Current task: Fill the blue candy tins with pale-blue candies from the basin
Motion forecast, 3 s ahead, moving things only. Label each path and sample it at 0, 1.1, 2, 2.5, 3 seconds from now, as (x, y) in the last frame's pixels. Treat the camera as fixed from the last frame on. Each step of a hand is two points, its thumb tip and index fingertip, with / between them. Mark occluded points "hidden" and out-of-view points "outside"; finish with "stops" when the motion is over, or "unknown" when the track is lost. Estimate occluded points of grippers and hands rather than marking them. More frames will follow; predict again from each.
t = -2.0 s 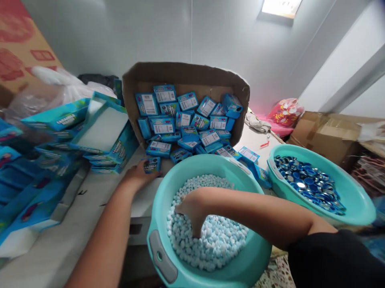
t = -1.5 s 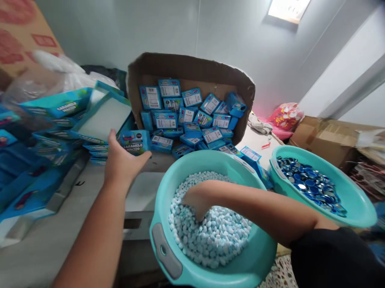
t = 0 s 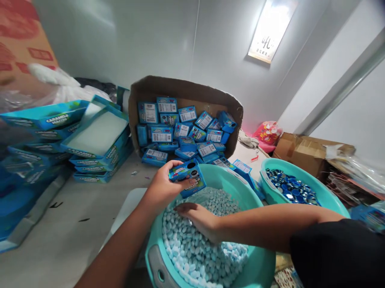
blue candy tin: (188, 178) (189, 179) (192, 179) (199, 192) (196, 192)
handful of pale-blue candies: hidden hidden (211, 208) (213, 172) (209, 173)
left hand: (197, 181)/(184, 165) (198, 185)/(188, 168) (195, 190)/(192, 174) (196, 202)/(199, 189) (198, 201)/(199, 188)
right hand: (174, 212)/(171, 213) (171, 231)/(168, 230) (198, 208)/(200, 217) (206, 160)/(205, 166) (206, 159)/(204, 163)

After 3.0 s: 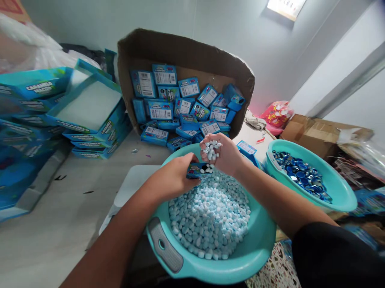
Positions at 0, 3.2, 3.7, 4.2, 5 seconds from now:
blue candy tin: (197, 171) (191, 174) (191, 174) (191, 174) (192, 180)

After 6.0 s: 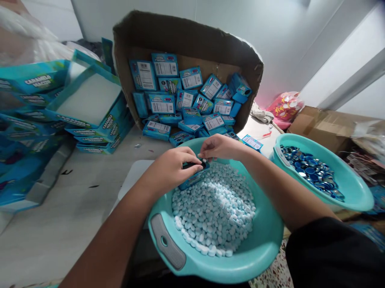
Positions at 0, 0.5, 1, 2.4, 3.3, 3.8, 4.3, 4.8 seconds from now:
blue candy tin: (193, 174) (198, 169) (198, 167) (201, 166) (201, 165) (204, 162) stops
handful of pale-blue candies: hidden hidden hidden hidden (199, 203) (210, 182) (216, 150) (211, 146)
left hand: (203, 167)/(203, 166) (202, 177)/(202, 164) (202, 176)/(203, 166) (196, 173)/(200, 162) (197, 173)/(202, 160) (198, 170)/(200, 160) (197, 173)/(197, 164) (197, 173)/(197, 164)
right hand: (198, 159)/(202, 158) (197, 159)/(202, 162) (206, 162)/(209, 166) (181, 196)/(193, 204) (182, 192)/(185, 203) (196, 168)/(197, 183) (213, 130)/(202, 140) (217, 127)/(204, 132)

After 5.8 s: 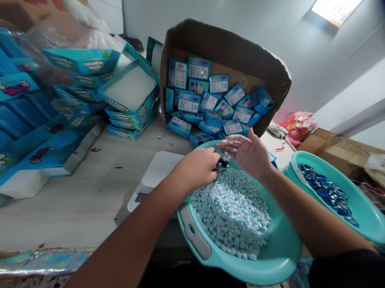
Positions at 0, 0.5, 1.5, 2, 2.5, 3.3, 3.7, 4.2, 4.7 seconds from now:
blue candy tin: (221, 165) (219, 143) (221, 160) (220, 158) (220, 152) (220, 159) (222, 161) stops
handful of pale-blue candies: hidden hidden hidden (210, 192) (221, 178) (241, 155) (244, 148) (235, 150) (231, 149)
left hand: (219, 172)/(220, 164) (221, 149)/(223, 130) (216, 164)/(225, 152) (217, 161)/(225, 144) (219, 157)/(224, 143) (219, 165)/(224, 154) (219, 167)/(224, 154) (218, 169)/(220, 163) (217, 169)/(218, 162)
right hand: (246, 128)/(229, 139) (220, 157)/(215, 160) (206, 177)/(194, 183) (206, 170)/(197, 175) unknown

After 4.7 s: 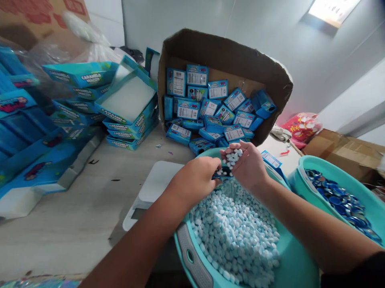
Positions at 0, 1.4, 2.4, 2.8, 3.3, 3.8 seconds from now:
left hand: (219, 181)/(219, 173) (217, 177)/(215, 167) (217, 177)/(211, 171) (217, 178)/(214, 171) (217, 178)/(214, 173) (218, 179)/(215, 176)
right hand: (239, 142)/(235, 146) (225, 165)/(218, 164) (222, 164)/(217, 165) (220, 169)/(217, 170) (218, 169)/(218, 173) (218, 174)/(218, 177)

